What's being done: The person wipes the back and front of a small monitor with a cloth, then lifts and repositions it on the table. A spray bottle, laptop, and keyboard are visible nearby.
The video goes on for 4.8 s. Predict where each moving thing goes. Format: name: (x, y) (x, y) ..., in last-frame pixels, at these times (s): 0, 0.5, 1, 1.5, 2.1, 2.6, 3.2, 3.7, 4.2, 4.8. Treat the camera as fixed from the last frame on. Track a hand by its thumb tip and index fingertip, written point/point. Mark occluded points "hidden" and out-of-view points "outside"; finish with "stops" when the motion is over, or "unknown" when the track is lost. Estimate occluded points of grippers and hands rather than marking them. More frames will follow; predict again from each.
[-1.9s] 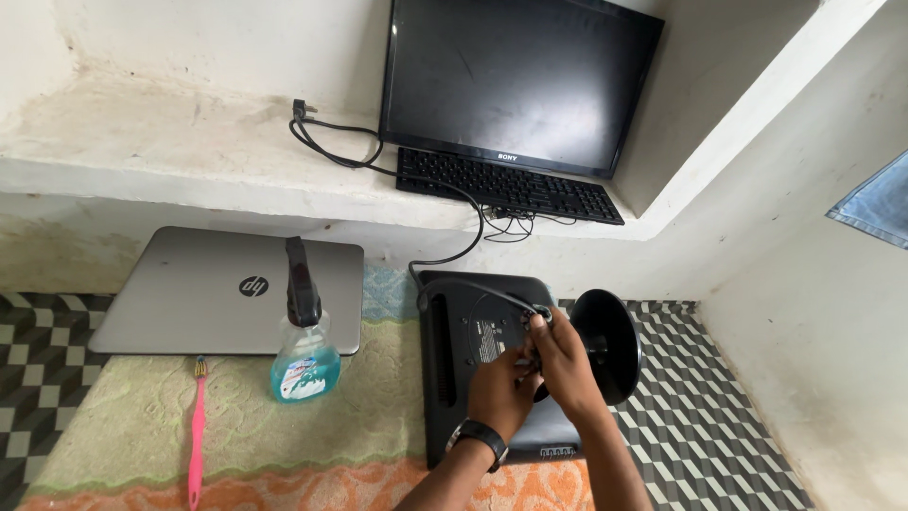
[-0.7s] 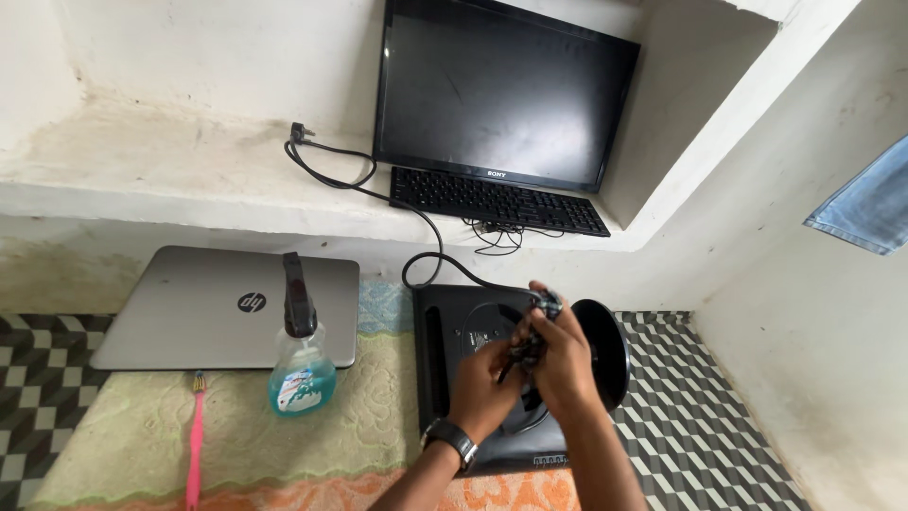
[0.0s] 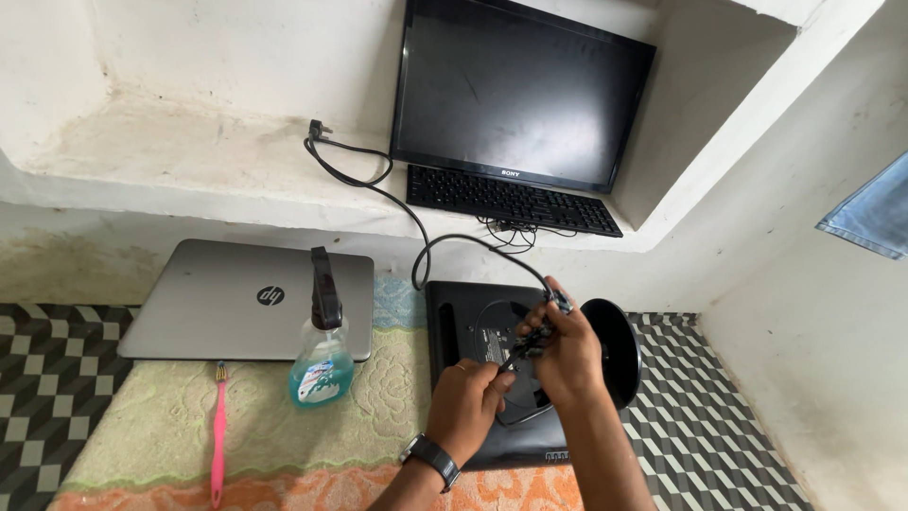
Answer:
checkered cloth: (543, 326) (575, 289) (573, 309) (514, 349) (573, 309) (534, 355) (502, 362) (521, 312) (497, 329) (466, 308)
black power cable with plug: (433, 243) (486, 221) (507, 253) (460, 285) (581, 242) (538, 277) (500, 285) (500, 355) (468, 384) (487, 418)
left hand: (513, 373)/(496, 396) (500, 382)/(495, 397) (478, 402)/(477, 364) (498, 376)/(487, 391) (435, 442)/(423, 442) (462, 398)/(453, 371) (492, 403)/(465, 427) (452, 454)/(423, 464) (382, 403)/(394, 364) (442, 249)/(444, 247)
right hand: (554, 304)/(545, 280) (582, 264)/(578, 243) (586, 288)/(574, 276) (525, 322)/(517, 296) (594, 277)/(585, 255) (551, 324)/(538, 305) (518, 318)/(508, 289) (534, 270)/(522, 255) (497, 276)/(474, 259) (456, 311)/(447, 286)

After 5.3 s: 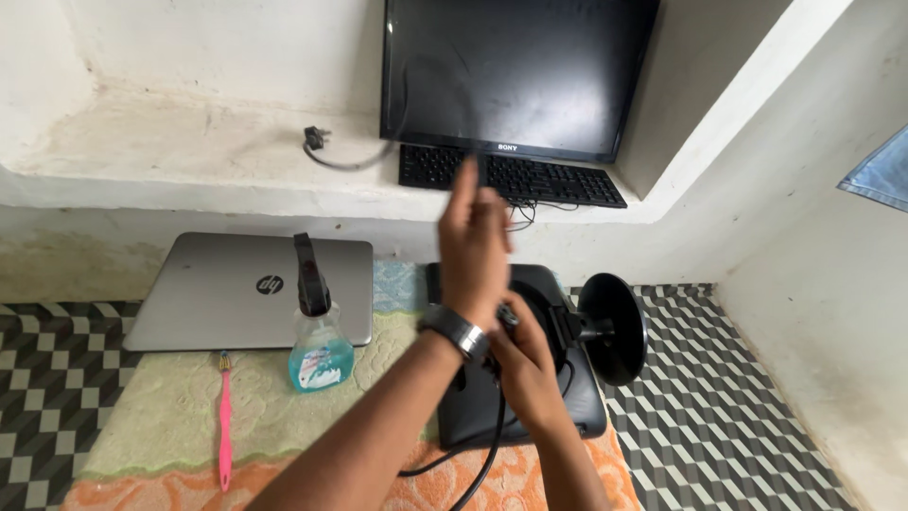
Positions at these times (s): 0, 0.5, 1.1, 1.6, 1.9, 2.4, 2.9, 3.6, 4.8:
checkered cloth: (504, 319) (563, 365) (544, 341) (568, 348) (566, 344) (481, 387) (532, 347) (439, 401) (491, 378)
black power cable with plug: (499, 412) (623, 207) (505, 335) (456, 410) (401, 372) (319, 433) (408, 405) (380, 372) (378, 434)
left hand: (488, 189)/(466, 153) (616, 227)/(631, 174) (531, 374)/(501, 384) (389, 463)/(378, 452) (285, 434)/(279, 428) (463, 411)/(446, 362) (388, 428)/(376, 425) (399, 418)/(372, 355) (367, 448)/(381, 383)
right hand: (487, 320)/(477, 295) (545, 354)/(537, 332) (548, 324)/(549, 298) (589, 325)/(586, 327) (595, 318)/(587, 315) (506, 357)/(502, 335) (559, 324)/(553, 324) (451, 359)/(445, 331) (511, 358)/(502, 355)

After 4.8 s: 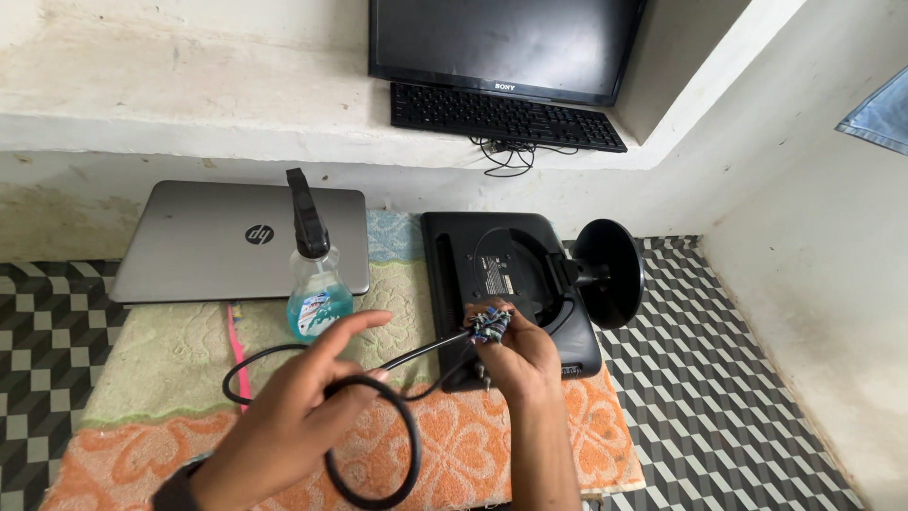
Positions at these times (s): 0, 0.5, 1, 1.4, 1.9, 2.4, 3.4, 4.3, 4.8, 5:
small black monitor with round stand: (508, 288) (508, 288) (508, 288) (508, 288) (508, 288) (508, 288) (514, 286) (514, 299) (523, 298) (528, 300)
checkered cloth: (490, 324) (500, 357) (491, 349) (480, 356) (471, 359) (488, 363) (601, 361) (605, 362) (622, 363) (632, 371)
black power cable with plug: (380, 378) (347, 381) (365, 396) (362, 416) (417, 415) (424, 409) (409, 345) (393, 345) (377, 335) (381, 334)
left hand: (372, 388)/(382, 326) (302, 409)/(339, 358) (477, 374)/(469, 336) (472, 373)/(458, 321) (445, 368)/(434, 347) (465, 357)/(469, 367) (443, 202)/(448, 206) (443, 210)/(432, 217) (444, 184)/(430, 198) (440, 183)/(429, 196)
right hand: (510, 304)/(500, 301) (536, 338)/(527, 325) (527, 322)/(518, 298) (516, 310)/(493, 302) (509, 344)/(506, 327) (507, 337)/(496, 313) (585, 335)/(611, 344) (590, 336)/(614, 347) (613, 337)/(616, 345) (629, 343)/(619, 347)

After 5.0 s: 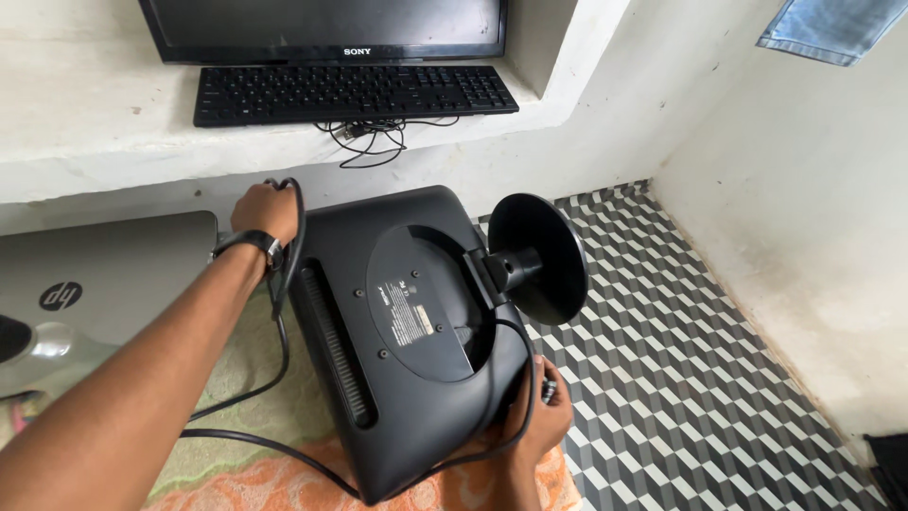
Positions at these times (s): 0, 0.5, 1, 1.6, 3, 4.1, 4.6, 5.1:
small black monitor with round stand: (416, 324) (437, 319) (458, 303) (434, 287) (397, 273) (350, 283) (331, 286) (362, 275)
checkered cloth: (548, 389) (605, 361) hidden hidden (613, 165) (535, 191) (271, 196) (67, 188)
black power cable with plug: (241, 397) (238, 416) (212, 503) (225, 472) (298, 463) (306, 486) stops
left hand: (287, 190)/(283, 208) (282, 185)/(307, 185) (143, 203)/(231, 200) (137, 215)/(179, 203) (239, 453)/(239, 417) (113, 114)/(217, 125) (141, 159)/(232, 178) (162, 168)/(214, 199)
right hand: (539, 356)/(533, 359) (589, 331)/(573, 346) (606, 274)/(590, 294) (561, 274)/(557, 294) (621, 156)/(628, 122) (526, 207)/(542, 158) (260, 223)/(288, 143) (86, 212)/(83, 150)

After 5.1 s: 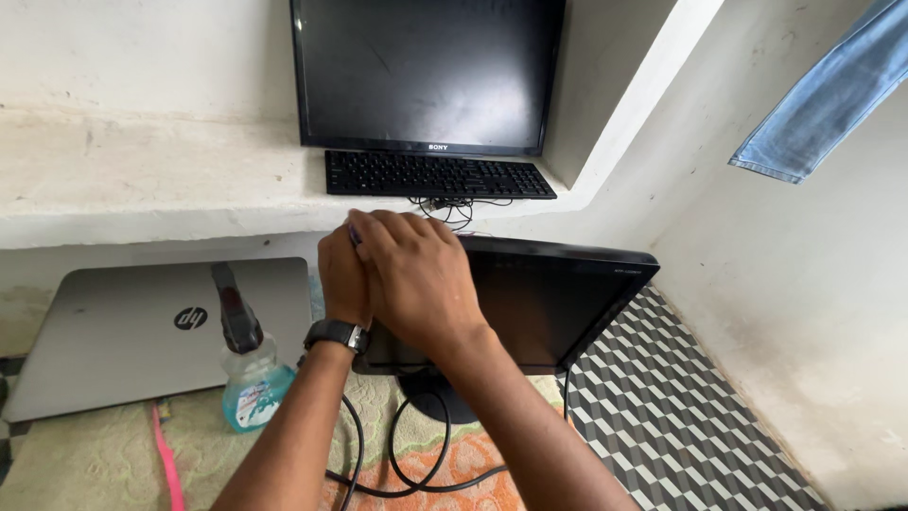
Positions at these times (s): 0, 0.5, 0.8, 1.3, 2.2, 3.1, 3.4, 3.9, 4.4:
checkered cloth: (355, 236) (495, 247) (582, 257) (650, 255) (584, 353) (609, 330) (593, 355) (543, 379) (502, 379)
left hand: (349, 226)/(371, 249) (351, 222)/(396, 237) (352, 223)/(398, 239) (355, 226)/(400, 241) (354, 225)/(394, 238) (355, 230)/(398, 242) stops
right hand: (367, 250)/(361, 215) (482, 258)/(509, 240) (573, 261)/(593, 249) (664, 254)/(637, 256) (608, 346)/(581, 333) (625, 328)/(599, 325) (607, 355)/(583, 339) (581, 374)/(562, 343) (535, 377)/(517, 345)

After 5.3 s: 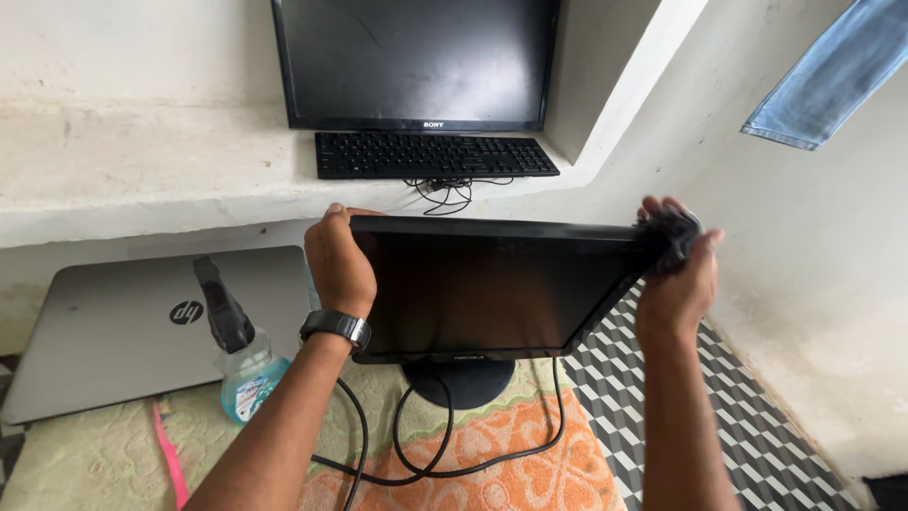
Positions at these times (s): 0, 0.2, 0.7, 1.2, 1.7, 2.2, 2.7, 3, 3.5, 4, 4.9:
checkered cloth: (670, 237) (612, 228) (418, 215) (434, 226) (441, 206) (373, 214) (340, 315) (357, 363) (365, 363) (442, 369) (322, 345)
left hand: (336, 210)/(382, 220) (334, 207)/(364, 234) (329, 210)/(374, 227) (369, 193)/(345, 148) (468, 215)/(446, 237) (345, 225)/(373, 223) (328, 319)/(362, 308) (333, 349)/(353, 335) (333, 357)/(354, 345) (387, 362)/(432, 352) (320, 350)/(321, 341)
right hand: (718, 238)/(669, 210) (635, 215)/(613, 220) (402, 221)/(417, 189) (533, 205)/(532, 217) (539, 213)/(544, 243) (545, 216)/(548, 246) (542, 217)/(546, 245) (541, 220)/(543, 248) (544, 218)/(543, 243) stops

